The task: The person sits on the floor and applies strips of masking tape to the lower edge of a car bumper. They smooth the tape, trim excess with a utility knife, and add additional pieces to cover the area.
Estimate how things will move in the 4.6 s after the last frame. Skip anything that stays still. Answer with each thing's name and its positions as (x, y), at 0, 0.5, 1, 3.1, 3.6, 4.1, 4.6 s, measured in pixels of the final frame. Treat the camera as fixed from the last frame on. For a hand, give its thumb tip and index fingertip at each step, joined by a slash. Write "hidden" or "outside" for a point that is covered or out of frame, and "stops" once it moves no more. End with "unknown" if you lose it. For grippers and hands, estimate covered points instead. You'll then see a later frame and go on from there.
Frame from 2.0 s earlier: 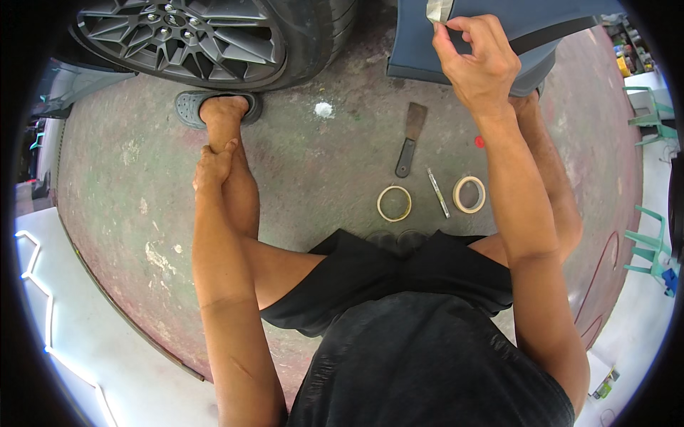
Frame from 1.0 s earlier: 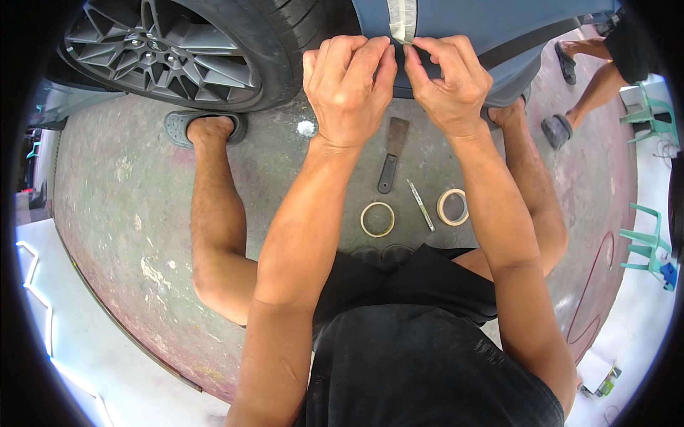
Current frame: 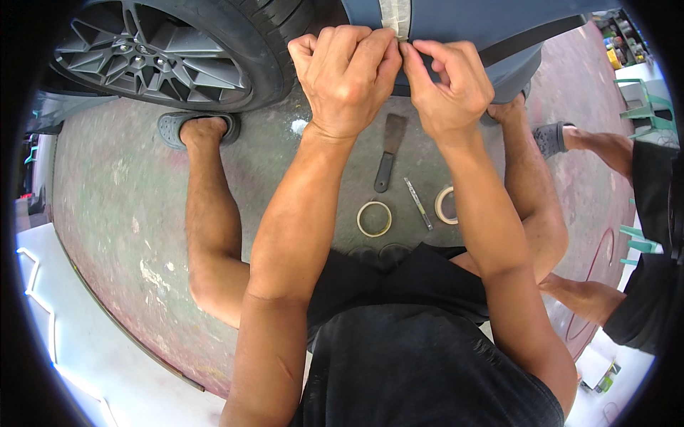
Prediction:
left hand: (389, 45)/(391, 35) (389, 44)/(390, 41) (389, 40)/(391, 38) (318, 105)/(308, 73) (314, 108)/(302, 79) (311, 116)/(296, 88) (311, 121)/(297, 94)
right hand: (411, 52)/(417, 44) (416, 59)/(417, 45) (406, 57)/(412, 46) (392, 40)/(404, 45) (395, 33)/(409, 42) (413, 21)/(434, 31) (397, 25)/(417, 33)

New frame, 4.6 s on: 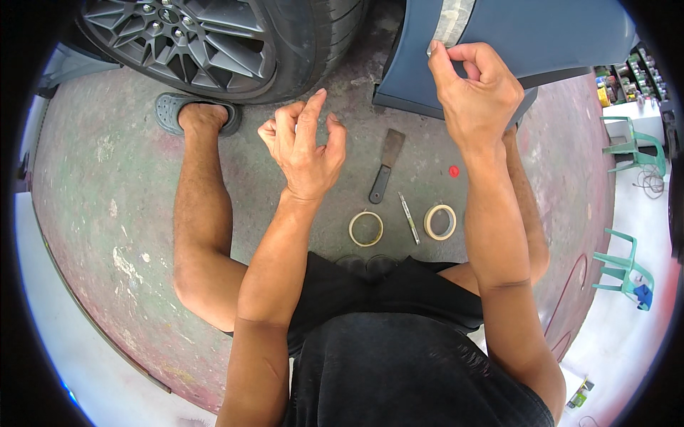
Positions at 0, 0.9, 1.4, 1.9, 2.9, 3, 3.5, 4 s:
slim silver utility knife: (409, 218) (409, 218) (409, 218) (409, 218) (409, 218) (409, 218) (406, 209) (410, 185)
left hand: (329, 122)/(325, 93) (326, 126)/(319, 97) (325, 126)/(319, 98) (321, 126)/(311, 98) (309, 126)/(295, 99) (290, 121)/(273, 97) (199, 136)/(173, 139) (214, 148)/(183, 143)
right hand: (437, 48)/(453, 59) (445, 63)/(461, 74) (436, 56)/(451, 69) (453, 67)/(467, 78) (440, 82)/(457, 94) (430, 131)/(442, 136) (407, 219)/(414, 210) (411, 201)/(406, 184)

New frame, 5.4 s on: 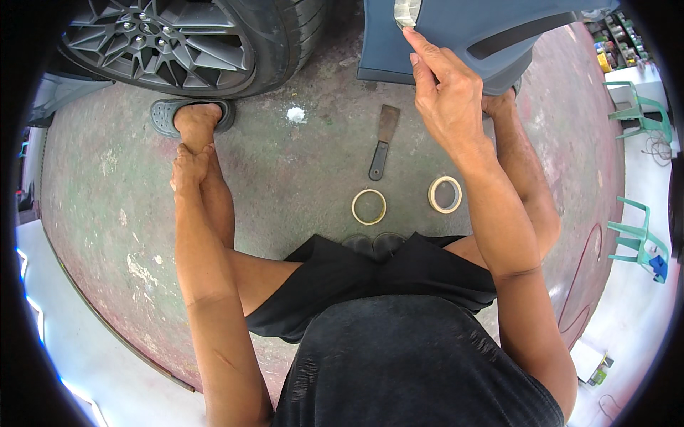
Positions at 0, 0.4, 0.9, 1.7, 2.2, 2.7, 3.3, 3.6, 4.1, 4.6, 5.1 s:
right hand: (416, 57)/(406, 31) (423, 62)/(411, 34) (431, 65)/(417, 38) (430, 60)/(416, 35) (429, 59)/(414, 35) (437, 63)/(418, 35) (443, 66)/(428, 38) (438, 57)/(426, 33) (431, 49)/(420, 28) (434, 48)/(419, 25) (445, 55)/(430, 31)

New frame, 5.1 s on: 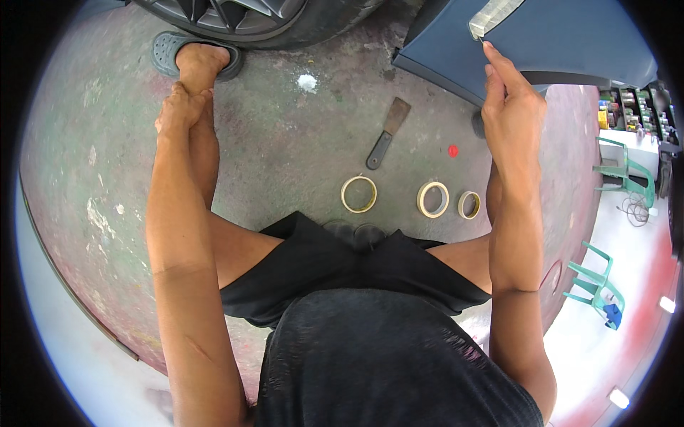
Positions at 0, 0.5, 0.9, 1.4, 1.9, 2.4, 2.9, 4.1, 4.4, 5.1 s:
slim silver utility knife: (483, 41) hidden hidden hidden hidden hidden hidden hidden hidden (447, 97)
left hand: (209, 91)/(176, 85) (209, 91)/(176, 86) (209, 91)/(176, 86) (209, 91)/(176, 85) (208, 90)/(176, 85) (208, 90)/(176, 85) (208, 90)/(176, 85) (483, 110)/(444, 39) (478, 90)/(450, 25) (171, 94)/(148, 108)
right hand: (493, 72)/(487, 45) (490, 64)/(483, 38) (486, 62)/(481, 39) (487, 69)/(482, 42) (488, 71)/(485, 44) (487, 65)/(482, 42) (488, 69)/(483, 44) (551, 139)/(552, 136) (523, 156)/(522, 157) (466, 88)/(455, 72)

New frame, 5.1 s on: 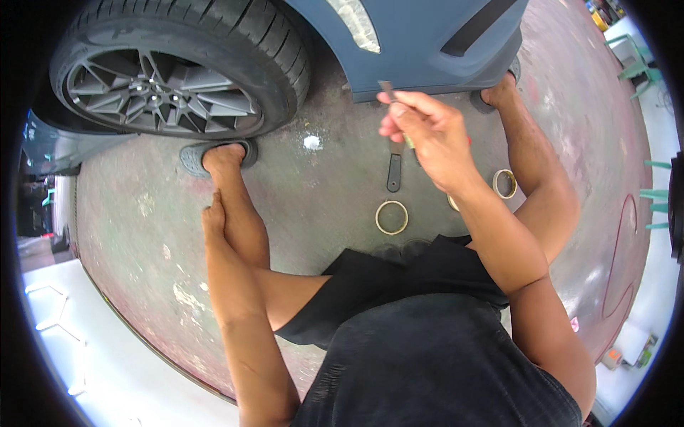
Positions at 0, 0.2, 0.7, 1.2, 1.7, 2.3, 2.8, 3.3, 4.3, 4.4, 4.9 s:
slim silver utility knife: (399, 115) (393, 123) (401, 111) (402, 107) (400, 105) (402, 101) (415, 94) (420, 90) (424, 121) (420, 115) (383, 46)
left hand: (222, 181)/(207, 196) (236, 174)/(221, 192) unknown
right hand: (407, 100)/(397, 89) (386, 82)/(377, 74) (389, 67)/(375, 65) (391, 62)/(375, 62) (387, 59)/(376, 61) (385, 53)/(373, 52) (387, 47)/(378, 49) (386, 45)/(377, 46) (421, 93)/(421, 83) (412, 90)/(415, 80) (385, 59)/(388, 52)

